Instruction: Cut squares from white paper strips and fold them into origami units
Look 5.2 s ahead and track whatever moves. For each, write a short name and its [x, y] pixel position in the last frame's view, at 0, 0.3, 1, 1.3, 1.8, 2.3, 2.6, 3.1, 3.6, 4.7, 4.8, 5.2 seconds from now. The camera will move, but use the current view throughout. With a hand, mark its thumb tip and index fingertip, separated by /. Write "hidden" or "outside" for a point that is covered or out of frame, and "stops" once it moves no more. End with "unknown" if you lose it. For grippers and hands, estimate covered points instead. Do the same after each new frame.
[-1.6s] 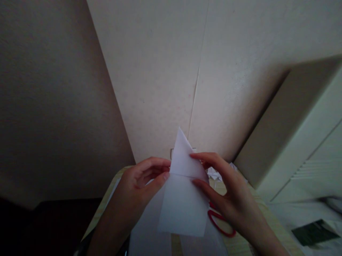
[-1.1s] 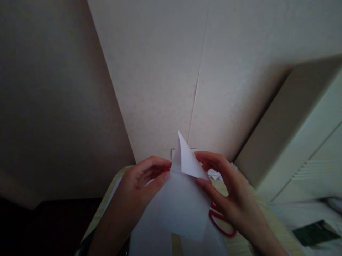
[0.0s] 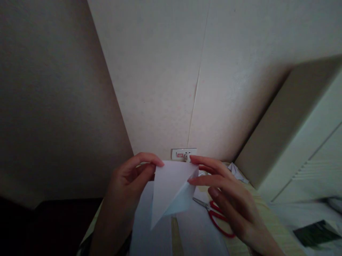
white paper square: [174, 187] [176, 188] [180, 189] [181, 188] [178, 186] [175, 182] [177, 181] [180, 189] [177, 178] [184, 173] [188, 174] [185, 170]
left hand: [164, 163]/[161, 168] [170, 156]/[168, 157] [162, 164]/[174, 175] [165, 163]/[174, 169] [182, 177]/[183, 167] [175, 172]/[178, 171] [171, 170]/[171, 167] [178, 174]/[176, 171] [168, 163]/[161, 168] [178, 171]/[171, 167] [180, 176]/[177, 171] [174, 170]/[173, 171]
right hand: [207, 186]/[188, 184] [206, 177]/[195, 184] [188, 169]/[188, 174] [191, 170]/[192, 173] [187, 175]/[188, 179] [184, 180]/[186, 172] [184, 176]/[193, 179] [187, 182]/[190, 186] [193, 179]/[194, 168] [196, 168]/[198, 176] [196, 166]/[198, 175] [196, 170]/[200, 166]

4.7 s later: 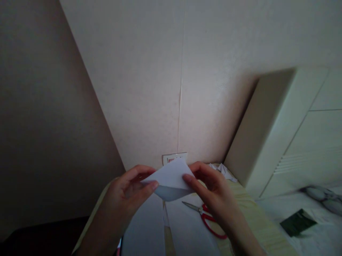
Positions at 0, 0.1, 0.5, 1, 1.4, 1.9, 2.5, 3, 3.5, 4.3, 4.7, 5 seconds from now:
white paper square: [171, 181] [175, 181] [172, 177] [171, 179] [172, 181] [172, 181] [178, 169] [166, 193] [166, 197] [166, 179] [164, 201] [162, 199]
left hand: [165, 180]/[158, 176] [167, 184]/[164, 180] [161, 179]/[160, 180] [162, 183]/[162, 180] [166, 184]/[166, 175] [166, 184]/[167, 175] [157, 171]/[154, 166] [142, 157]/[146, 158] [151, 171]/[144, 164] [150, 170]/[145, 164] [168, 182]/[165, 179] [168, 181]/[160, 183]
right hand: [182, 175]/[185, 182] [182, 173]/[184, 181] [182, 177]/[186, 172] [183, 173]/[188, 179] [184, 172]/[193, 182] [184, 173]/[191, 182] [190, 171]/[195, 178] [199, 201]/[184, 206] [197, 202]/[183, 205] [187, 179]/[189, 192] [181, 184]/[184, 196] [177, 185]/[180, 192]

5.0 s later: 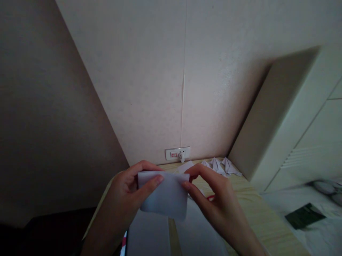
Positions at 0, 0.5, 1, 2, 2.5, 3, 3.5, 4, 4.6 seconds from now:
white paper square: [165, 194] [166, 194] [169, 194] [181, 176] [180, 176] [182, 173] [174, 189] [180, 198] [169, 185]
left hand: [170, 176]/[162, 178] [165, 173]/[162, 179] [162, 172]/[165, 176] [168, 177]/[164, 171] [166, 173]/[165, 175] [168, 181]/[165, 176] [171, 175]/[172, 179] [177, 187]/[178, 183] [166, 170]/[161, 156]
right hand: [181, 179]/[184, 186] [185, 174]/[188, 183] [187, 170]/[192, 182] [200, 157]/[205, 171] [199, 157]/[203, 172] [202, 156]/[206, 170] [185, 171]/[190, 182] [180, 174]/[183, 185] [189, 169]/[193, 182]

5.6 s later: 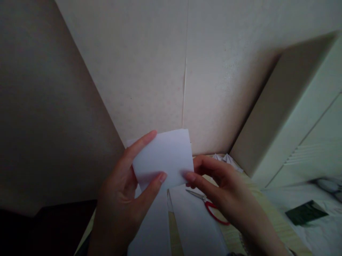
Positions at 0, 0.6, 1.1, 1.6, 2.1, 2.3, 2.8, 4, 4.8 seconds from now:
white paper square: [163, 159] [165, 161] [168, 154] [170, 153] [169, 153] [170, 152] [172, 154] [174, 158] [153, 157]
left hand: [168, 167]/[153, 137] [163, 160]/[153, 138] [165, 163]/[151, 135] [170, 171]/[153, 132] [178, 173]/[150, 130] [178, 174]/[150, 128] [177, 178]/[153, 128] [177, 184]/[154, 130] [155, 165]/[139, 128]
right hand: [181, 172]/[187, 184] [180, 173]/[187, 185] [177, 171]/[181, 177] [180, 171]/[184, 176] [176, 175]/[175, 172] [175, 175]/[175, 172] [180, 173]/[182, 174] [184, 173]/[185, 176] [214, 192]/[209, 188]

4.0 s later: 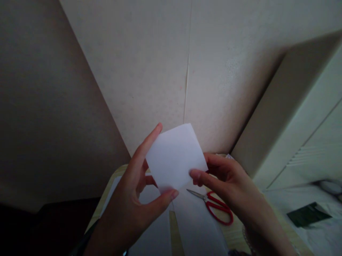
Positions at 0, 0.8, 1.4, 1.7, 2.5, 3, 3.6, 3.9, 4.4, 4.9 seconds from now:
white paper square: [176, 158] [155, 156] [150, 156] [149, 155] [159, 160] [176, 175] [185, 181] [185, 186] [183, 193] [173, 190]
red-handled scissors: [210, 201] [210, 201] [210, 201] [206, 202] hidden [233, 146] [227, 151] [225, 155] [221, 156] [215, 169]
left hand: [179, 184]/[157, 129] [157, 164]/[141, 127] [150, 162]/[132, 129] [149, 160]/[135, 130] [158, 161]/[151, 136] [176, 172]/[171, 140] [176, 177]/[187, 169] [177, 176]/[186, 167] [179, 176]/[180, 149] [171, 157]/[161, 147]
right hand: [186, 173]/[187, 176] [215, 192]/[210, 188] [211, 197]/[210, 192] [219, 205]/[212, 202] [214, 189]/[216, 184] [193, 165]/[208, 158] [197, 170]/[210, 159] [196, 174]/[212, 163] [195, 169]/[208, 164] [189, 180]/[206, 173]

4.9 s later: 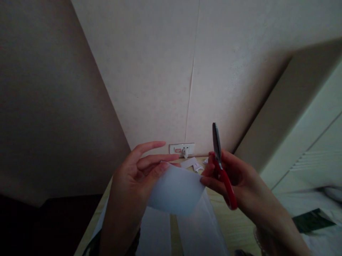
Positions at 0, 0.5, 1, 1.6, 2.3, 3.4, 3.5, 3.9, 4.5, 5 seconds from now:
white paper square: [176, 189] [178, 193] [185, 154] [179, 169] [184, 165] [144, 150] [144, 150] [142, 149] [143, 153] [145, 153]
red-handled scissors: [221, 169] [224, 167] [250, 148] [232, 154] [246, 152] [227, 160] [219, 164] [197, 178] [195, 181] [196, 180]
left hand: [175, 157]/[165, 146] [175, 160]/[161, 143] [179, 163]/[163, 143] [174, 162]/[157, 140] [183, 169]/[191, 155] [154, 154]/[138, 135] [152, 154]/[140, 135] [153, 154]/[141, 134] [153, 156]/[142, 137] [157, 156]/[142, 138]
right hand: [192, 180]/[209, 174] [197, 176]/[209, 171] [212, 154]/[225, 157] [199, 163]/[211, 160] [207, 156]/[218, 161] [225, 178]/[204, 172] [228, 167]/[199, 171] [197, 194]/[183, 190] [195, 209]/[182, 200] [211, 206]/[182, 189]

